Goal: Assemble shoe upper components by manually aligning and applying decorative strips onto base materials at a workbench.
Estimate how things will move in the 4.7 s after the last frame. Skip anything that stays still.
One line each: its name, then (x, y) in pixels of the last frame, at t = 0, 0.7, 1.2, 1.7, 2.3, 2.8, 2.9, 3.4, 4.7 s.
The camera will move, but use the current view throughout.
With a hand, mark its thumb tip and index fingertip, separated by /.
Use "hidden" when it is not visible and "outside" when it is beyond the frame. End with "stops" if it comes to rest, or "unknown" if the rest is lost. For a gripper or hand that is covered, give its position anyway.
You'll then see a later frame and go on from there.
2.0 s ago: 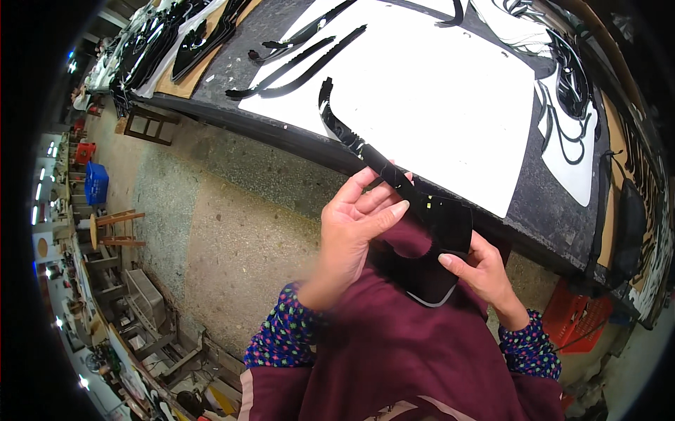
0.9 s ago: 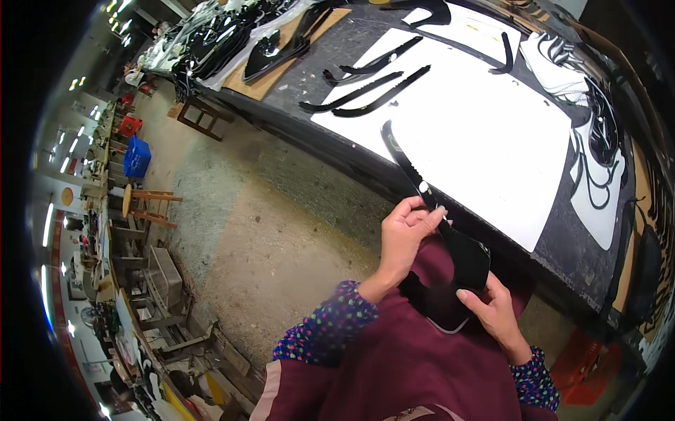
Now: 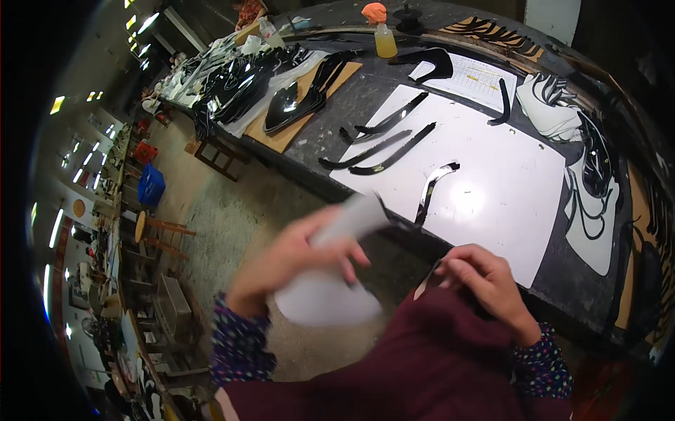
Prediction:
glossy black shoe upper with attached strip: (335, 247) (292, 82) (320, 89) (323, 103) stops
glossy black shoe upper panel with white backing: (591, 238) (591, 238) (591, 238) (585, 232) (584, 274) (594, 223) (555, 222) (539, 205) (520, 245)
curved glossy black strip: (399, 154) (399, 154) (399, 154) (399, 154) (395, 145) (425, 184) (428, 186) (421, 193) (416, 195)
left hand: (351, 245)/(364, 217) (291, 87)/(298, 64) (306, 97)/(314, 85) outside (406, 145)/(402, 136) (434, 197)/(449, 187) (436, 202)/(451, 191) (446, 219)/(457, 209) (447, 223)/(456, 212)
right hand: (453, 262)/(443, 261) (490, 261)/(482, 262) (569, 241)/(580, 231) (568, 252)/(589, 235) (616, 227)/(589, 208) (598, 217)/(587, 195) (543, 237)/(541, 223) (506, 236)/(510, 239) (527, 202)/(520, 190)

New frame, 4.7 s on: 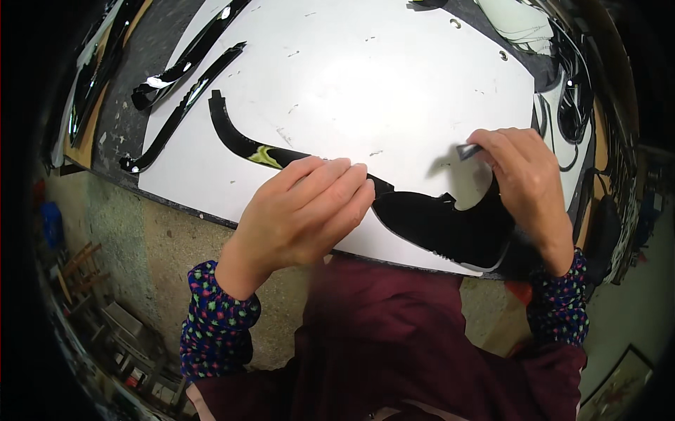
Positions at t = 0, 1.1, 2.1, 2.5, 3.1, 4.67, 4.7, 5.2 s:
glossy black shoe upper panel with white backing: (475, 229) (466, 267) (465, 271) (464, 269) (466, 271) (468, 274) stops
right hand: (488, 154)/(480, 136) (429, 196)/(437, 203) (421, 198)/(427, 203) (428, 198)/(432, 204) (422, 197)/(426, 201) (420, 196)/(427, 199) stops

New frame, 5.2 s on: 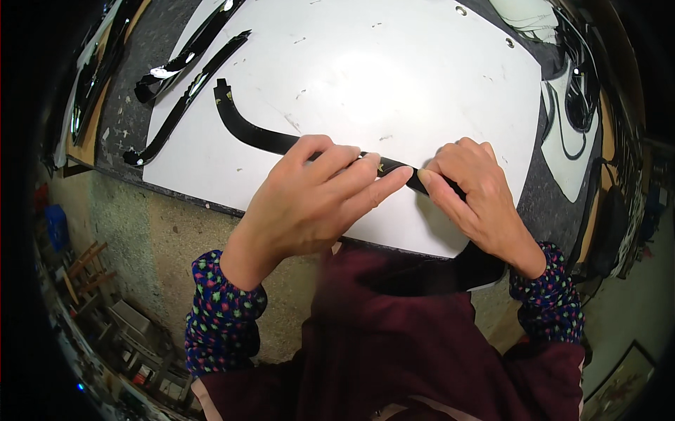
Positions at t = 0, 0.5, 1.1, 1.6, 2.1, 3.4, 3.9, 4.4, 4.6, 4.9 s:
glossy black shoe upper panel with white backing: (480, 263) (482, 269) (480, 269) (476, 268) (477, 272) (467, 287) (462, 282) (486, 264) (473, 269) (464, 256)
curved glossy black strip: (292, 146) (292, 150) (298, 148) (294, 144) (291, 146) (284, 148) (281, 148) (314, 167) (319, 154) (331, 158)
left hand: (360, 191)/(397, 165) (357, 187)/(397, 166) (358, 187)/(396, 172) (362, 190)/(396, 176) (363, 189)/(394, 175) (357, 188)/(395, 170) (352, 187)/(385, 172) (302, 134)/(324, 116) (285, 119)/(306, 99) (282, 131)/(303, 115)
right hand: (427, 178)/(436, 181) (431, 181)/(444, 182) (430, 182)/(437, 174) (414, 185)/(425, 166) (415, 182)/(424, 164) (409, 239)/(418, 169) (396, 229)/(408, 165) (421, 112)/(403, 88) (333, 86)/(345, 42) (356, 66)/(353, 43)

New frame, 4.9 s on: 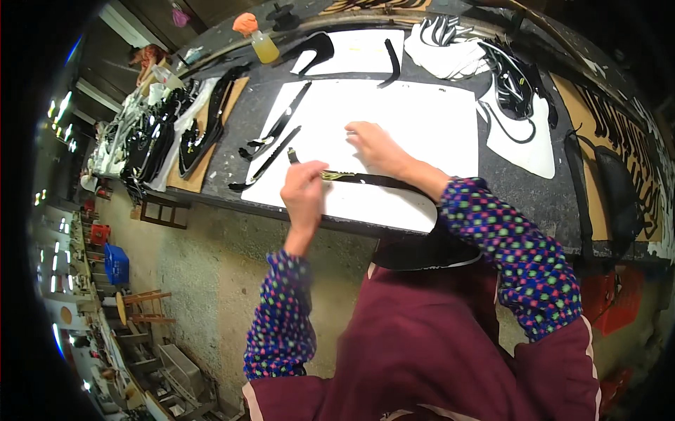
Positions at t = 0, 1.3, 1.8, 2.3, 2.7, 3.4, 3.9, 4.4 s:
glossy black shoe upper panel with white backing: (441, 237) (134, 71) (201, 146) (192, 151) stops
curved glossy black strip: (332, 176) (163, 47) (225, 97) (217, 100) stops
glossy black shoe upper panel with white backing: (522, 142) (522, 142) (522, 142) (511, 139) (556, 166) (480, 191) (453, 192) (450, 188)
curved glossy black strip: (269, 161) (269, 161) (269, 161) (259, 161) (281, 154) (330, 162) stops
left hand: (315, 176)/(323, 165) (142, 86)/(140, 56) (199, 158)/(201, 138) (280, 149)/(276, 139) (295, 147)/(302, 130) (365, 185)/(377, 167) (371, 188)/(381, 170) (370, 187)/(379, 171)
right hand: (349, 140)/(347, 128) (398, 180)/(396, 179) (400, 180)/(396, 172) (501, 164)/(511, 135) (585, 117)/(567, 104) (448, 155)/(448, 140) (426, 167)/(428, 168) (420, 171)/(425, 169)

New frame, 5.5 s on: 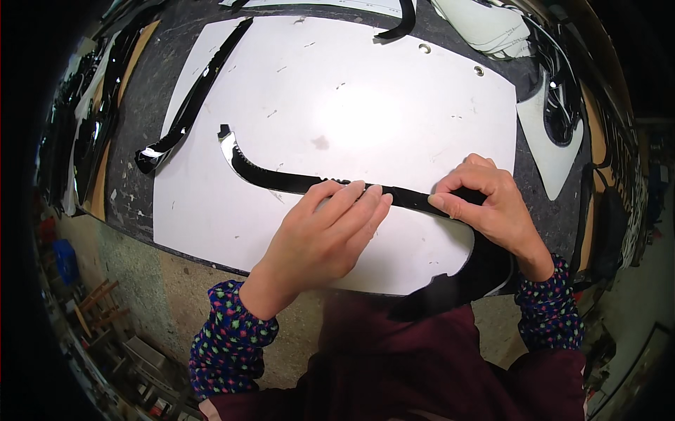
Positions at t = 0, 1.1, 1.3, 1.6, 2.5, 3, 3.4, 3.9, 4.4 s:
glossy black shoe upper panel with white backing: (490, 261) (491, 259) (495, 263) (497, 263) (500, 268) (496, 273) (494, 277) (470, 312) (488, 324)
curved glossy black strip: (297, 184) (302, 185) (303, 186) (312, 188) (324, 193) (304, 209) (298, 215) (245, 237) (275, 271)
left hand: (367, 221)/(385, 197) (370, 218)/(397, 196) (369, 217)/(396, 196) (363, 219)/(391, 194) (368, 218)/(399, 192) (361, 214)/(398, 183) (362, 207)/(390, 187) (327, 190)/(343, 188) (306, 190)/(321, 192)
right hand: (435, 203)/(442, 201) (435, 203)/(442, 199) (436, 203)/(443, 199) (437, 201)/(443, 198) (434, 199)/(443, 197) (433, 195)/(442, 187) (438, 189)/(444, 177) (369, 131)/(350, 101) (413, 130)/(418, 97)

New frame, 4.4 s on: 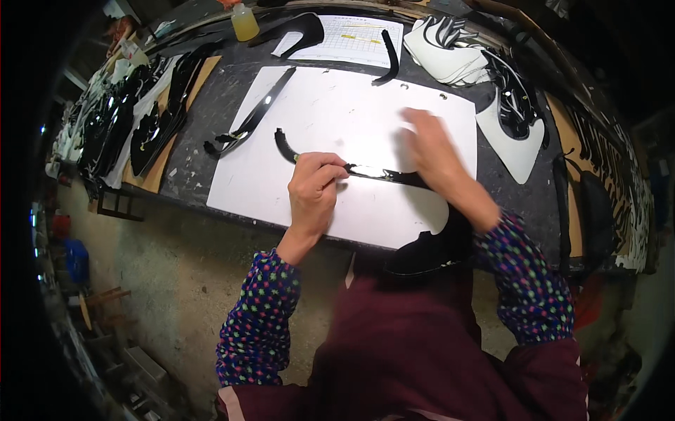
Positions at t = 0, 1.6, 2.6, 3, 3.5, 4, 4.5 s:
glossy black shoe upper panel with white backing: (456, 232) (155, 127) (152, 134) stops
curved glossy black strip: (316, 165) (196, 61) (192, 70) stops
glossy black shoe upper panel with white backing: (515, 149) (515, 145) (503, 202) (512, 207) (512, 207) (504, 214) (506, 218)
curved glossy black strip: (254, 117) (254, 117) (346, 185) (363, 192) (302, 168) (377, 215) (359, 194)
curved glossy black strip: hidden hidden hidden hidden (341, 210) (265, 128) (265, 128)
left hand: (330, 176)/(341, 175) (168, 123)/(177, 96) (332, 186)/(368, 176) (353, 194)/(376, 184) (312, 163)/(327, 156) (388, 218)/(398, 197) (370, 200)/(392, 183)
right hand: (402, 138)/(404, 117) (505, 167)/(515, 141) (508, 186)/(514, 166) (404, 201)/(397, 179) (404, 208)/(401, 198) (469, 168)/(469, 150) (475, 175)/(475, 168)

